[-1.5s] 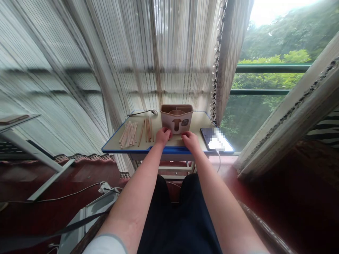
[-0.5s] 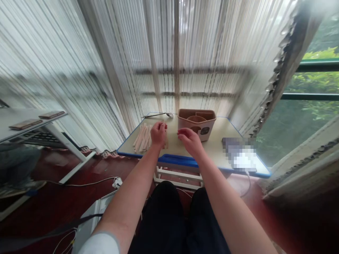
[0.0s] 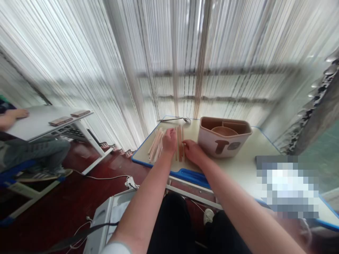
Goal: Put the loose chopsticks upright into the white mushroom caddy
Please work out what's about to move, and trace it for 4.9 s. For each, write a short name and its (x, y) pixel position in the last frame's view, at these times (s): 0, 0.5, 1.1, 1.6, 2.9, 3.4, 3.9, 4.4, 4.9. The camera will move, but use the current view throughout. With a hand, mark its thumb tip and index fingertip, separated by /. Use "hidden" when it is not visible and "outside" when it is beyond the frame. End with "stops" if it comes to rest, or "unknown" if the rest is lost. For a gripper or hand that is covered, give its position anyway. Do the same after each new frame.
brown wooden chopstick: (183, 141) (183, 141) (186, 144) (186, 142) (230, 84) (235, 89) (233, 94) (226, 101) (225, 105)
right hand: (188, 147)/(182, 142) (187, 149)/(182, 148) (187, 150)/(185, 150) (191, 152)/(192, 153) (231, 102)/(227, 103) (235, 102)/(231, 103) (232, 107)/(229, 107) (230, 112)/(226, 112) (226, 112)/(224, 114)

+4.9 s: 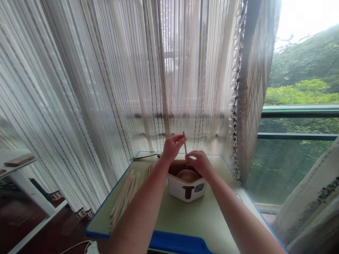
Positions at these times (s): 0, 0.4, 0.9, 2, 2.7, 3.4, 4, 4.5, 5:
brown wooden chopstick: (151, 171) (151, 171) (151, 171) (157, 181) (159, 177) (144, 186) (141, 184) (137, 178) (144, 178)
left hand: (186, 139)/(186, 137) (188, 144)/(188, 141) (189, 146)/(189, 143) (140, 186)/(142, 181) (147, 196)/(150, 194) (129, 186)/(130, 184) (118, 188)/(120, 188) (118, 189)/(118, 184) (126, 190)/(127, 187)
right hand: (187, 157)/(186, 157) (190, 158)/(187, 160) (189, 160)/(188, 161) (153, 202)/(150, 200) (162, 200)/(161, 199) (159, 199)/(158, 196) (157, 201)/(157, 197) (150, 212)/(150, 204) (152, 209)/(151, 201)

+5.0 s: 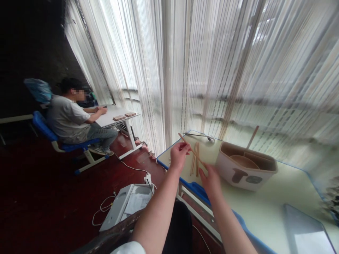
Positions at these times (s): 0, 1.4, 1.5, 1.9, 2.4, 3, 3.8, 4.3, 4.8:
brown wooden chopstick: (192, 151) (246, 162) (249, 156) (269, 139) (278, 128) (270, 126) (256, 135) (254, 139) (254, 141)
left hand: (189, 145)/(188, 145) (255, 147)/(250, 143) (263, 147)/(255, 142) (292, 124)/(281, 121) (297, 120)/(294, 117) (284, 118)/(283, 116) (270, 122)/(268, 122) (269, 128)/(266, 124) (265, 131)/(263, 126)
right hand: (201, 169)/(201, 164) (241, 177)/(237, 174) (247, 175)/(242, 173) (263, 155)/(258, 153) (273, 138)/(267, 137) (269, 136)/(262, 136) (255, 147)/(251, 146) (252, 150)/(250, 150) (252, 148)/(249, 148)

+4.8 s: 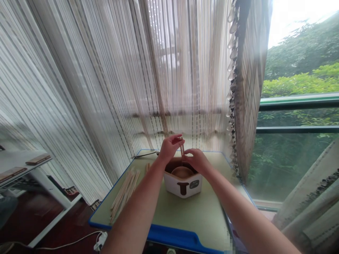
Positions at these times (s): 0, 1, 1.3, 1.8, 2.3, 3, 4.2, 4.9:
brown wooden chopstick: (149, 168) (149, 168) (149, 168) (148, 183) (142, 179) (138, 180) (139, 179) (167, 147)
left hand: (184, 142)/(183, 136) (134, 167)/(133, 162) (136, 181)/(136, 176) (143, 185)/(143, 179) (140, 183)/(140, 178) (139, 184)/(140, 182) (140, 185)/(141, 181) (167, 157)/(167, 152)
right hand: (184, 157)/(183, 157) (154, 180)/(150, 172) (147, 198)/(145, 197) (152, 196)/(154, 197) (155, 194)/(155, 197) (147, 199)/(146, 202) (147, 198)/(147, 199) (170, 171)/(168, 170)

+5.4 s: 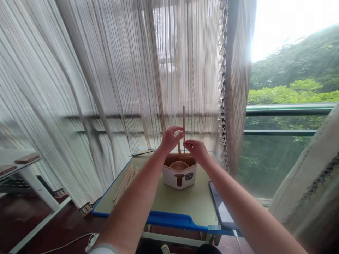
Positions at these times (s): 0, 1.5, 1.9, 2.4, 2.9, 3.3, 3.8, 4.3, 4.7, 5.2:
brown wooden chopstick: (184, 131) (181, 144) (181, 146) stops
brown wooden chopstick: (145, 183) (145, 183) (145, 183) (145, 183) (145, 183) (146, 177) (149, 178) (139, 178) (138, 179) (136, 178)
left hand: (185, 133)/(185, 130) (181, 134)/(181, 132) (180, 135)/(180, 134) (179, 138)/(178, 135) (135, 160)/(134, 158) (144, 178)/(143, 172) (145, 179)/(148, 176) (140, 176)/(143, 178) (137, 176)/(139, 174) (136, 176)/(139, 176)
right hand: (184, 145)/(183, 145) (183, 150)/(181, 150) (183, 153)/(182, 154) (182, 155)/(182, 154) (159, 171)/(153, 166) (150, 190)/(149, 190) (154, 187)/(154, 186) (151, 190)/(150, 189) (146, 192)/(145, 194) (145, 193)/(144, 196)

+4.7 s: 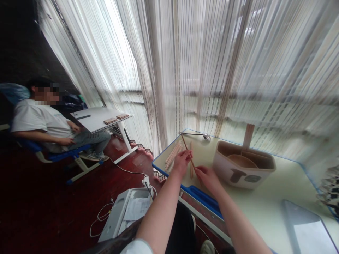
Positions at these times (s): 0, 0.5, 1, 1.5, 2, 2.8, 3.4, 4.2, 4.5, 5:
brown wooden chopstick: (189, 154) (188, 153) (188, 149) (198, 155) (250, 141) (274, 125) (260, 131) (258, 137) (256, 139) (255, 138)
left hand: (189, 151)/(190, 151) (188, 151)/(189, 152) (188, 150)/(189, 149) (197, 148)/(197, 145) (251, 139)/(249, 135) (276, 119)/(279, 116) (270, 115)/(268, 113) (264, 124)/(264, 124) (260, 128)/(260, 122) (255, 134)/(254, 125)
right hand: (196, 168)/(194, 170) (194, 169)/(192, 171) (195, 167)/(193, 169) (201, 166)/(200, 163) (247, 156)/(245, 155) (267, 138)/(263, 137) (256, 148)/(255, 148) (254, 147)/(249, 147) stops

